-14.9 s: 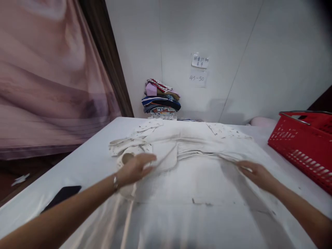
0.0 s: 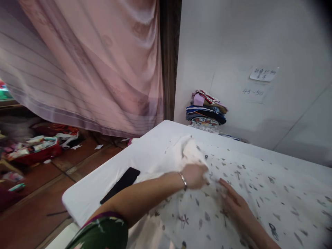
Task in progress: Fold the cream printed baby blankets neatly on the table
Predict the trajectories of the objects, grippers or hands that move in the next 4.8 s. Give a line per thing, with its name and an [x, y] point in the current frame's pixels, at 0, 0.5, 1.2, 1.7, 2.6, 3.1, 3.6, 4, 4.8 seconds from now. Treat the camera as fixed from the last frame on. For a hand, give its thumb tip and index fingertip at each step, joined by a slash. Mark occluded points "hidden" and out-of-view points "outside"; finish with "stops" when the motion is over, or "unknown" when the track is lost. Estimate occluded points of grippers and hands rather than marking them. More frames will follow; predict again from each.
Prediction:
cream printed baby blanket: [233, 194] [241, 189] [266, 213] [293, 240] [293, 234] [293, 235] [300, 245] outside [243, 234]
left hand: [203, 180]/[203, 172] [172, 140]/[170, 140] [202, 171]/[208, 168] [215, 211]/[220, 206] [211, 186]/[212, 185] [211, 190]/[216, 186] [220, 198]/[223, 188] [215, 196]/[214, 185] [138, 182]/[138, 178]
right hand: [223, 193]/[219, 180] [223, 186]/[230, 178] [229, 193]/[232, 176] [242, 210]/[237, 198] [228, 205]/[219, 202] [218, 192]/[215, 191] [221, 191]/[213, 187] [233, 173]/[225, 170] [236, 108]/[239, 111]

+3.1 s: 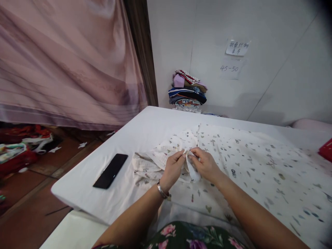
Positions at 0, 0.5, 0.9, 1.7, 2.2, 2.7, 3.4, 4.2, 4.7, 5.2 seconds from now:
cream printed baby blanket: [236, 169] [238, 173] [238, 184] [201, 174] [191, 172] [186, 168] [165, 157] [161, 155] [162, 154] [172, 158]
left hand: [186, 155]/[191, 152] [191, 159]/[194, 152] [188, 159]/[188, 151] [119, 160]/[120, 158] [90, 185]/[98, 182] [79, 179]/[94, 177] [92, 172]/[84, 180] [81, 179]/[84, 169] [87, 172]/[87, 173] [94, 170]/[93, 173]
right hand: [191, 156]/[189, 156] [193, 154]/[188, 153] [199, 139]/[195, 138] [198, 82]/[200, 85] [187, 80]/[189, 83] [174, 79]/[176, 81] [149, 87]/[148, 86] [149, 93]/[148, 93] [146, 100]/[147, 97] [140, 119]/[147, 112]

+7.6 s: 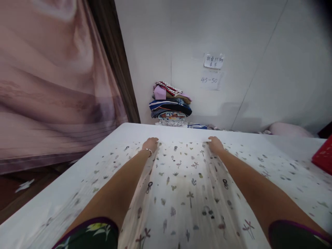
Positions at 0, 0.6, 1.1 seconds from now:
left hand: [157, 142]/[159, 140] [129, 148]/[133, 145] [126, 144]/[130, 142]
right hand: [210, 142]/[208, 139] [189, 152]/[189, 147] [184, 154]/[184, 149]

